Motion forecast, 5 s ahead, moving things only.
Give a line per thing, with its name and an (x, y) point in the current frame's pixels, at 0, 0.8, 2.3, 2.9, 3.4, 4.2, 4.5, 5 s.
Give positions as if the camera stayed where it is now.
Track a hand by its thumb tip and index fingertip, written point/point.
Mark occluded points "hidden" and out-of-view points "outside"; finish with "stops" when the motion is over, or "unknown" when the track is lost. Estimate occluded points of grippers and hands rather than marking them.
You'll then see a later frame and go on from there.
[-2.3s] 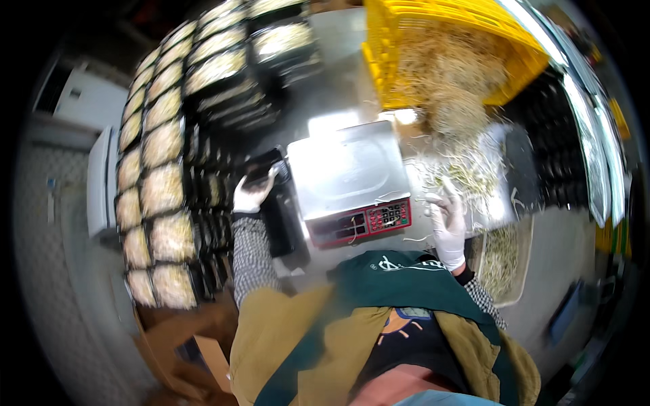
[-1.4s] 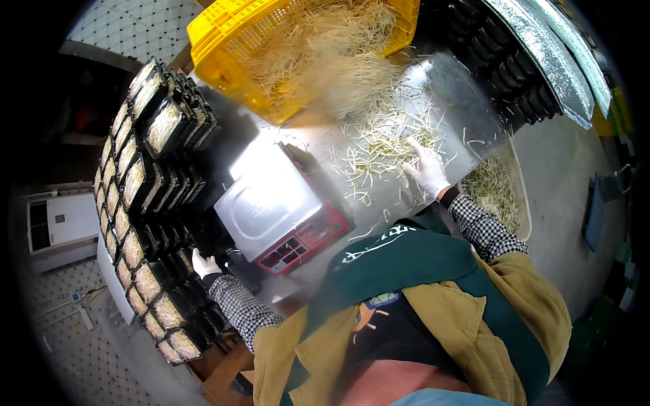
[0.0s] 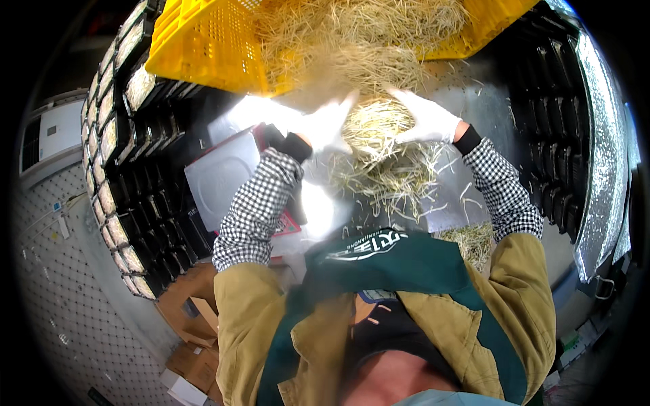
bundle of pale sprouts: hidden hidden hidden (364, 121) (370, 129) (375, 144) (375, 140) (379, 145)
loose clump of pale sprouts: (376, 126) (381, 158) (383, 173) (379, 186) stops
left hand: (351, 137)/(356, 94) (370, 186)/(371, 159) (367, 159)/(369, 144) (349, 137)/(341, 112) (357, 148)/(346, 111) (351, 163)/(355, 116) (354, 157)/(354, 114) (358, 144)/(361, 133)
right hand: (402, 135)/(389, 86) (391, 181)/(388, 154) (377, 150)/(374, 137) (386, 123)/(375, 94) (395, 130)/(378, 97) (399, 155)/(380, 113) (396, 158)/(380, 114) (408, 144)/(396, 130)

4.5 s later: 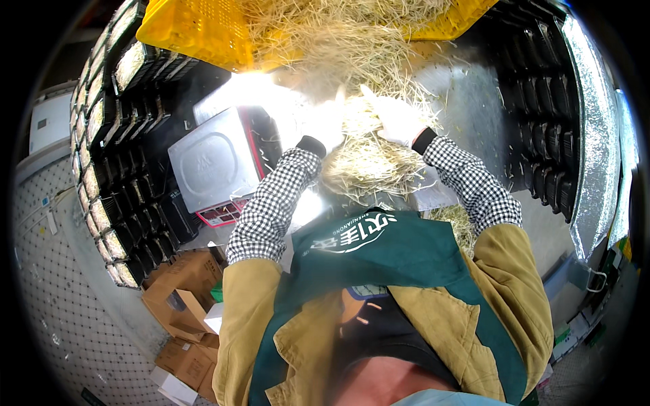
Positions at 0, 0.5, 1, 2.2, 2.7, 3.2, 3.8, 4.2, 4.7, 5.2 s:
black plastic tray: (180, 217) (180, 217) (180, 217) (189, 203) (187, 186) (207, 166) (270, 101) (221, 171) (210, 179) (213, 177)
bundle of pale sprouts: (361, 116) (365, 121) (380, 82) (351, 96) (350, 104) (357, 101) (345, 75) (223, 162) (206, 184) (225, 166)
left hand: (340, 134)/(340, 90) (343, 121)/(347, 109) (353, 142)/(351, 107) (189, 218)/(187, 217) (199, 213)/(193, 208) (199, 189)/(178, 189) (245, 118)/(223, 99) (219, 182)/(221, 163) (209, 201)/(190, 167) (222, 170)/(213, 152)
right hand: (382, 134)/(366, 89) (394, 120)/(382, 106) (403, 95)/(393, 73) (364, 107)/(361, 64) (366, 121)/(355, 72) (368, 119)/(361, 72) (380, 97)/(349, 74) (232, 162)/(207, 151) (228, 174)/(186, 169) (249, 156)/(226, 127)

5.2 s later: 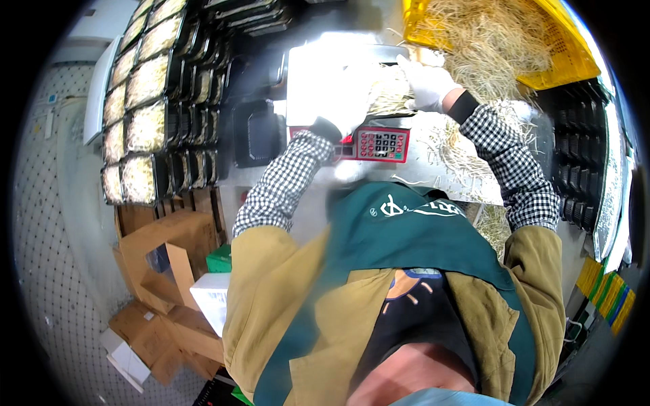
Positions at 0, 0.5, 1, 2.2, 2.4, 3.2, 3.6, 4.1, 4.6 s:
small tuft of pale sprouts: hidden hidden hidden hidden (485, 159) (512, 109) (371, 80) hidden hidden
left hand: (375, 93)/(372, 72) (375, 90)/(377, 78) (342, 124)/(329, 73) (472, 159)/(484, 139) (473, 159)/(484, 140) (451, 143)/(452, 124) (356, 90)/(353, 71) (333, 95)/(340, 69) (379, 103)/(384, 70)
right hand: (406, 95)/(395, 59) (456, 78)/(451, 73) (389, 97)/(377, 75) (496, 166)/(502, 139) (496, 163)/(495, 139) (516, 126)/(505, 109) (388, 80)/(370, 61) (495, 109)/(484, 85) (403, 103)/(403, 73)

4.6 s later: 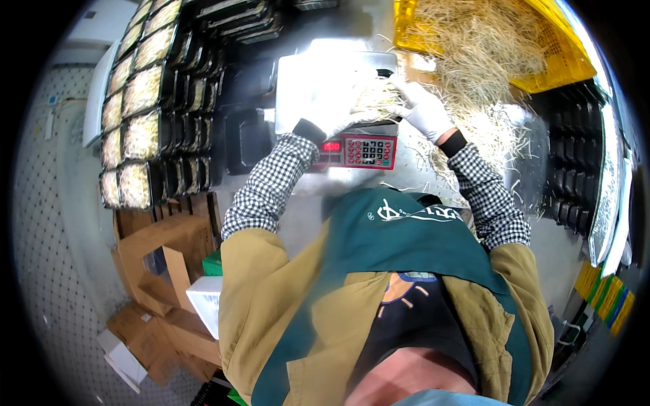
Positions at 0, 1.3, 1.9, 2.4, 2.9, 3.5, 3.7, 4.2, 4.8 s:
left hand: (367, 110)/(373, 77) (360, 104)/(358, 82) (335, 97)/(329, 84) (346, 101)/(343, 81) (251, 123)/(258, 134) (276, 85)/(259, 76) (263, 110)/(266, 128) (267, 297)/(260, 297) (263, 318)/(264, 318)
right hand: (392, 109)/(392, 80) (405, 97)/(404, 88) (382, 93)/(377, 84) (384, 87)/(380, 72) (460, 133)/(457, 125) (452, 134)/(454, 124) (444, 123)/(440, 131) (361, 183)/(356, 190) (304, 241)/(308, 244)

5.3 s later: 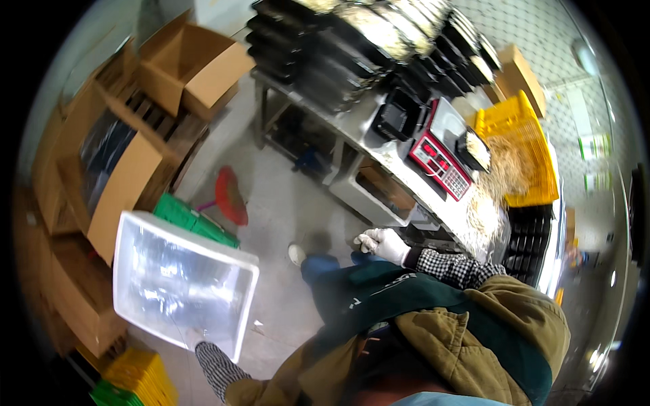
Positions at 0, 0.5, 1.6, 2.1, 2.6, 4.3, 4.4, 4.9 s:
black plastic tray: (474, 151) (474, 151) (458, 151) (459, 153) (461, 154) (486, 61) stops
clear plastic lid: (193, 323) (196, 304) (467, 151) (467, 151) (467, 152) (489, 61) stops
bundle of pale sprouts: (477, 149) (477, 149) (461, 153) (463, 157) (464, 156) (489, 63) stops
left hand: (197, 330)/(195, 331) (193, 298)/(192, 294) (460, 142)/(462, 127) (462, 147)/(460, 133) (460, 145)/(464, 132) (483, 64)/(484, 56) (485, 65)/(485, 57) (488, 72)/(487, 64)
right hand: (361, 240)/(362, 243) (378, 205)/(362, 207) (470, 144)/(466, 143) (472, 156)/(473, 157) (472, 164)/(472, 168) (482, 81)/(474, 83) (479, 79)/(474, 81) (496, 73)/(489, 75)

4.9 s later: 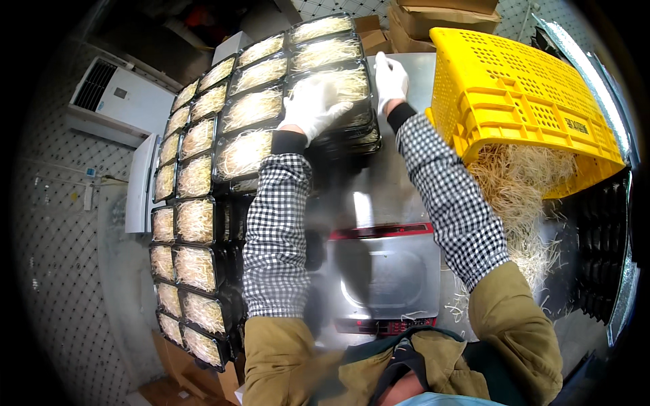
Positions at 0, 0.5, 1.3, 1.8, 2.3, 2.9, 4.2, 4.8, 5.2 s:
loose clump of pale sprouts: (526, 264) (526, 264) (526, 264) (526, 264) (526, 264) (526, 264) (504, 281) (496, 285) (495, 277)
left hand: (346, 106)/(335, 87) (337, 129)/(328, 83) (335, 124)/(317, 71) (333, 125)/(327, 75) (330, 128)/(327, 77) (331, 129)/(329, 77) (449, 308)/(472, 267) (483, 301)/(496, 266) (480, 284)/(487, 266)
right hand: (374, 56)/(375, 65) (350, 44)/(354, 50) (402, 185)/(402, 171) (502, 285)/(505, 274) (390, 147)/(390, 147) (373, 146)/(373, 145) (516, 306)/(535, 287) (507, 295)/(509, 266) (510, 291)/(513, 270)

